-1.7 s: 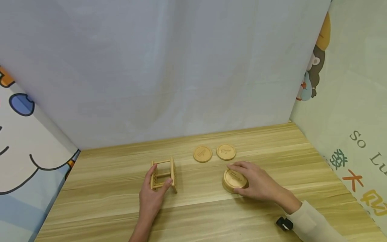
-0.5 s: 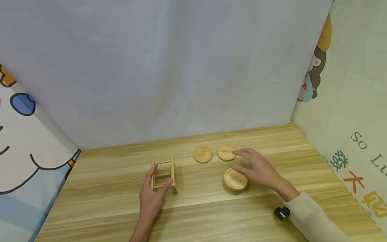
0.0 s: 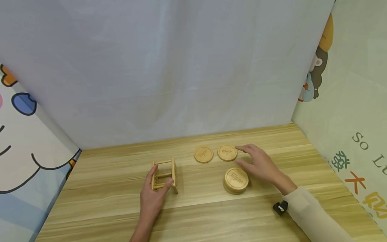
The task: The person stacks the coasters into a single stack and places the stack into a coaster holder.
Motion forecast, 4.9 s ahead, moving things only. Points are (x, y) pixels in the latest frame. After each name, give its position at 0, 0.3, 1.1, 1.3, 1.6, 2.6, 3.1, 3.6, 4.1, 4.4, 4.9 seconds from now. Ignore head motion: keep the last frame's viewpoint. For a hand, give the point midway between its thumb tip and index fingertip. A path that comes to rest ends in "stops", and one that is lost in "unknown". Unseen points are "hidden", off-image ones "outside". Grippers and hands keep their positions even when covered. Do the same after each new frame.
round wooden coaster: (227, 153) (227, 153) (227, 153) (227, 153) (227, 153) (227, 153) (228, 153) (229, 153) (232, 155) (233, 154) (236, 153)
right hand: (231, 152) (230, 151) (226, 150) (225, 151) (224, 151) (221, 150) (220, 150) (221, 151) (223, 152) (224, 152) (227, 151)

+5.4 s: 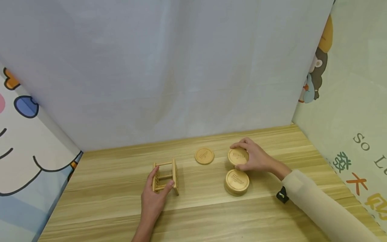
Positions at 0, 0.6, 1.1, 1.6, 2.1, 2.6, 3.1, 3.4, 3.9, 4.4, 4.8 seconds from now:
round wooden coaster: (238, 157) (238, 163) (239, 168) (240, 172) (240, 175) (239, 177) stops
right hand: (228, 156) (228, 163) (229, 168) (230, 171) (230, 173) (229, 176) stops

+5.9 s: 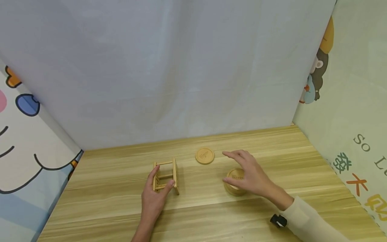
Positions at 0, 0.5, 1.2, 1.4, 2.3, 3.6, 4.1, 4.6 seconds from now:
right hand: (219, 163) (212, 168) (204, 172) (202, 169) (202, 152) stops

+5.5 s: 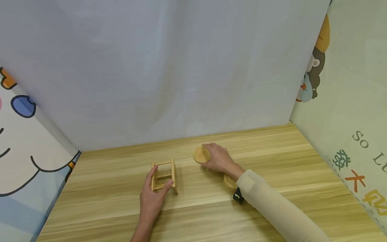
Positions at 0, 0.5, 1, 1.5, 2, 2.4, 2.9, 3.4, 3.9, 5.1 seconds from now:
round wooden coaster: (203, 155) (203, 156) (203, 159) (205, 160) (206, 161) (207, 163) (207, 164) (207, 164) (206, 161) (208, 159)
right hand: (200, 154) (199, 154) (200, 157) (202, 158) (204, 159) (204, 161) (204, 162) (204, 162) (204, 159) (205, 158)

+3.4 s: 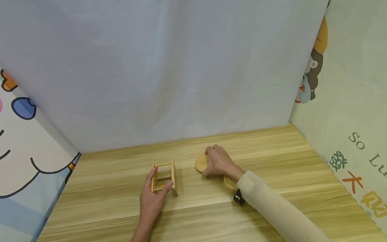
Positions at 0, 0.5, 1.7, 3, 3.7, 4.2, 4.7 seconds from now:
round wooden coaster: (205, 163) (203, 161) (205, 159) (216, 162) (223, 165) (231, 168) (236, 172)
right hand: (202, 161) (202, 159) (202, 158) (212, 159) (219, 163) (226, 165) (230, 169)

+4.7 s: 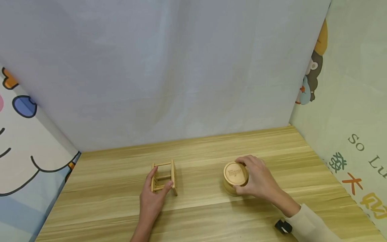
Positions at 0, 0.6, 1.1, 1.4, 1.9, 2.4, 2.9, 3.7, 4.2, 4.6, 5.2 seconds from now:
left hand: (165, 170) (164, 170) (164, 170) (164, 170) (164, 169) (164, 170) (164, 169) (164, 169) (163, 167) (181, 169) (217, 184)
right hand: (231, 171) (233, 173) (232, 175) (232, 175) (231, 175) (233, 176) (232, 180) stops

